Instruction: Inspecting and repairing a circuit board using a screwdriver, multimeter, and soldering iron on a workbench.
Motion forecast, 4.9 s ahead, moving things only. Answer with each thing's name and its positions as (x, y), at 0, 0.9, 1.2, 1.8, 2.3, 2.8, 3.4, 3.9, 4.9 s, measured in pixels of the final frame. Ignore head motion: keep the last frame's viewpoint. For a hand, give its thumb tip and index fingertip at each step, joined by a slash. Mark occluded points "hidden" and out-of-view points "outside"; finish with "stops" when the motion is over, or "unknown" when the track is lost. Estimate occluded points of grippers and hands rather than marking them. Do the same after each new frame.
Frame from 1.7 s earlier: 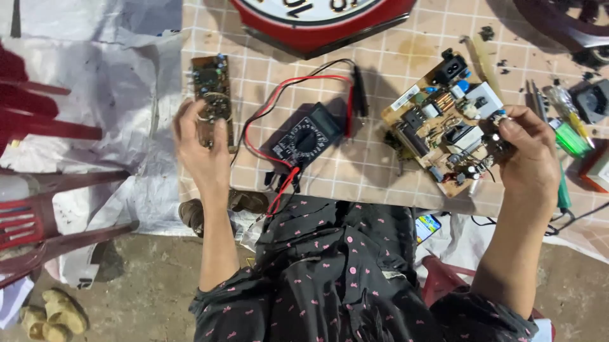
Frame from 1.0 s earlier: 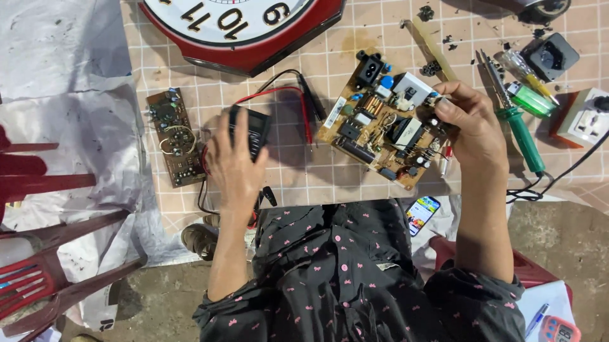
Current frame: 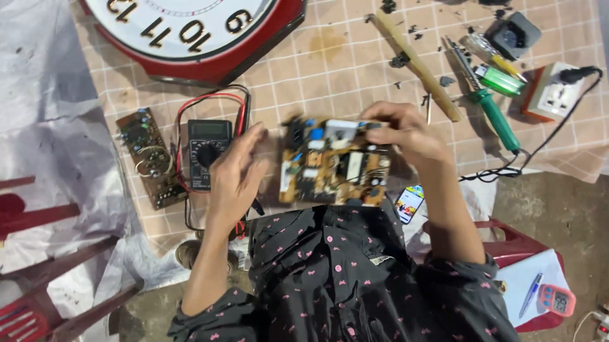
large tan power supply circuit board: (335, 161) (313, 121) (281, 117) (298, 105) (312, 108) (313, 105) (314, 106) (316, 110) (304, 104)
red and clear handled screwdriver: (429, 112) (429, 112) (429, 112) (445, 116) (361, 119) (324, 115) (327, 112) (395, 109) (395, 102)
left hand: (266, 160)/(262, 128) (302, 149)/(294, 137) (271, 146)/(257, 128) (296, 138)/(275, 115) (309, 152)/(290, 131) (319, 143)/(307, 127) (321, 147)/(302, 132) (310, 151)/(297, 132) (284, 143)/(290, 148)
right hand: (365, 137)/(358, 123) (493, 125)/(502, 106) (504, 110)/(513, 103) (459, 128)/(457, 128) (413, 141)/(404, 136) (364, 139)/(372, 135) (370, 134)/(375, 128) (450, 149)/(452, 148) (427, 118)/(427, 113)

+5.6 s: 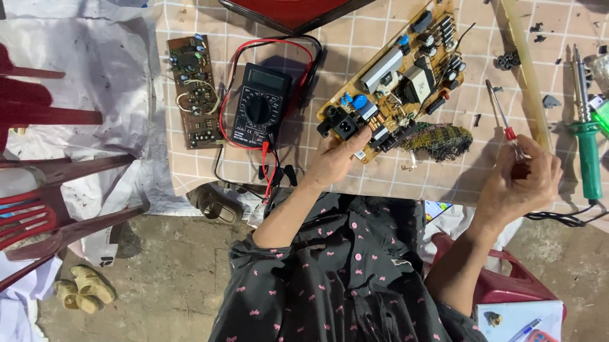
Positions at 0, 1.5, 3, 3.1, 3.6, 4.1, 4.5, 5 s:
large tan power supply circuit board: (395, 84) (399, 117) (404, 113) stops
red and clear handled screwdriver: (506, 125) (522, 126) (515, 115) stops
left hand: (364, 143)/(367, 124) (377, 157)/(374, 127) (381, 153)/(378, 117) (384, 151)/(385, 118) (385, 151)/(388, 119) (385, 149)/(387, 118) (384, 151)/(383, 119) (383, 152)/(382, 119)
right hand: (509, 140)/(520, 138) (552, 149)/(543, 138) (546, 134)/(535, 125) (545, 134)/(536, 126) (545, 136)/(539, 129) (542, 135)/(537, 127) stops

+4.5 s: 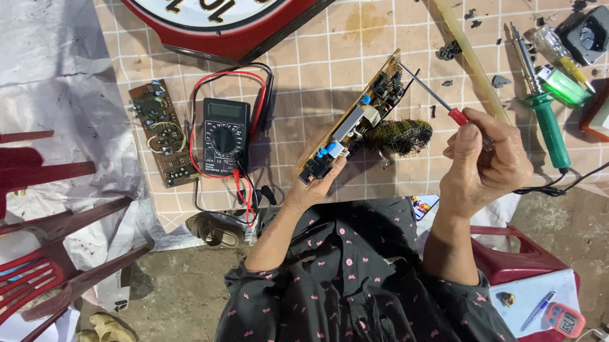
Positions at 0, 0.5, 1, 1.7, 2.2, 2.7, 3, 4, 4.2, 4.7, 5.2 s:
large tan power supply circuit board: (353, 118) (353, 117) (356, 118) (357, 120) (358, 122) (358, 122) (359, 123) (361, 123) (360, 123) (362, 121) (371, 128)
red and clear handled screwdriver: (448, 107) (447, 108) (451, 107) (454, 97) (454, 99) (450, 101) (449, 99) (444, 100) (442, 104) (434, 92) (461, 90)
left hand: (342, 158)/(335, 128) (341, 159)/(334, 128) (345, 158)/(339, 129) (347, 157)/(342, 127) (348, 158)/(345, 128) (349, 159)/(343, 129) (349, 159)/(347, 129) (350, 158)/(347, 129) (351, 160)/(345, 129) (358, 188)/(339, 118) (353, 177)/(366, 140)
right hand: (471, 122)/(470, 113) (471, 123)/(468, 114) (477, 117)/(471, 116) (472, 104)/(478, 106) (459, 102)/(479, 103) (453, 104)/(470, 103) (460, 103)/(466, 113) (452, 102)/(458, 111) (445, 103)/(456, 112) (456, 94)/(452, 105) (490, 88)/(478, 109)

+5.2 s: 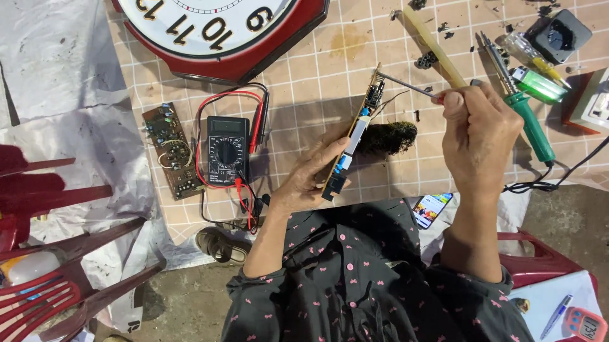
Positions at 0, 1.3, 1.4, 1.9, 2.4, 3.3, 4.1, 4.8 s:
large tan power supply circuit board: (354, 133) (362, 139) (362, 138) (366, 138) (367, 136) (364, 144) (361, 144) (318, 120)
red and clear handled screwdriver: (428, 94) (431, 96) (435, 98) (432, 87) (429, 77) (419, 87) (411, 91) (439, 86)
left hand: (342, 180)/(348, 143) (342, 176)/(356, 148) (346, 178)/(357, 148) (352, 182)/(363, 151) (333, 199)/(350, 138) (377, 89)/(383, 77) (378, 93)/(382, 79) (304, 98)/(292, 59)
right hand: (450, 89)/(447, 110) (445, 92)/(447, 105) (446, 93)/(450, 103) (450, 94)/(457, 96) (395, 85)/(397, 65) (384, 96)/(389, 70) (384, 86)/(387, 66) (435, 101)/(431, 75)

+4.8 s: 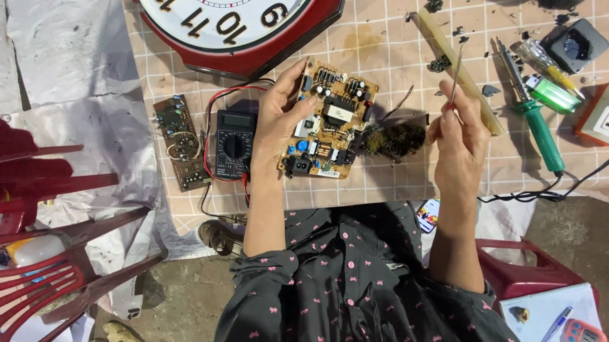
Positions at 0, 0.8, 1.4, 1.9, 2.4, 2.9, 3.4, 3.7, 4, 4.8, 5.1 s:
large tan power supply circuit board: (329, 122) (337, 133) (335, 144) (334, 137) (334, 138) (338, 141) (340, 141) (339, 141) (337, 141) (337, 142) (333, 144)
red and clear handled screwdriver: (453, 93) (443, 146) (409, 138) (399, 135) (398, 134) (407, 125) (409, 122) (408, 122) (410, 115) (408, 114) (399, 118)
left hand: (317, 99)/(307, 60) (314, 127)/(306, 79) (320, 141)/(317, 93) (318, 138)/(309, 88) (324, 139)/(312, 87) (328, 136)/(321, 90) (330, 136)/(321, 89) (329, 135)/(322, 90) (328, 135)/(319, 89) (329, 135)/(318, 89) (323, 138)/(309, 90)
right hand: (449, 109)/(446, 83) (465, 161)/(461, 151) (430, 149)/(437, 145) (412, 145)/(424, 141) (411, 146)/(423, 141) (443, 133)/(447, 139) (428, 122)/(435, 122) (440, 115)/(438, 115) (434, 115)/(440, 116) (437, 120)/(428, 120) (426, 126)/(437, 127)

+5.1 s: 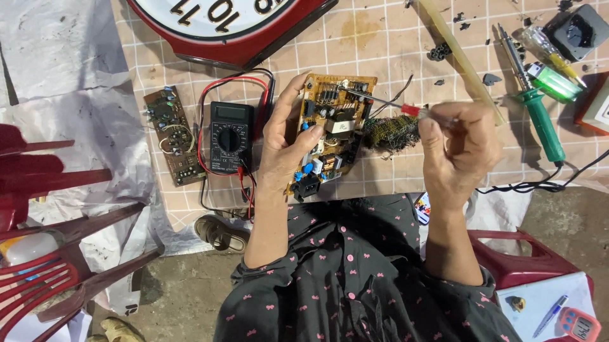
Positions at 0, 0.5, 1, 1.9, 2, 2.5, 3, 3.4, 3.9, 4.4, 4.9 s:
large tan power supply circuit board: (331, 134) (325, 119) stops
red and clear handled screwdriver: (400, 106) (382, 121) (373, 124) (377, 113) (379, 118) (376, 124) (377, 129) (385, 125) (386, 122) stops
left hand: (321, 128)/(305, 77) (310, 138)/(279, 88) (312, 135)/(279, 91) (314, 138)/(283, 95) (313, 138)/(282, 96) (313, 139)/(282, 99) (316, 141)/(283, 101) (319, 144)/(288, 104) (314, 142)/(288, 105) (315, 144)/(288, 106) (312, 140)/(284, 100)
right hand: (428, 114)/(439, 115) (407, 141)/(421, 131) (398, 141)/(397, 128) (403, 126)/(408, 121) (405, 130)/(409, 123) (398, 143)/(410, 135) (405, 151)/(424, 139) (414, 150)/(425, 139) (413, 139)/(424, 131) (425, 143)/(443, 131) (416, 136)/(420, 135)

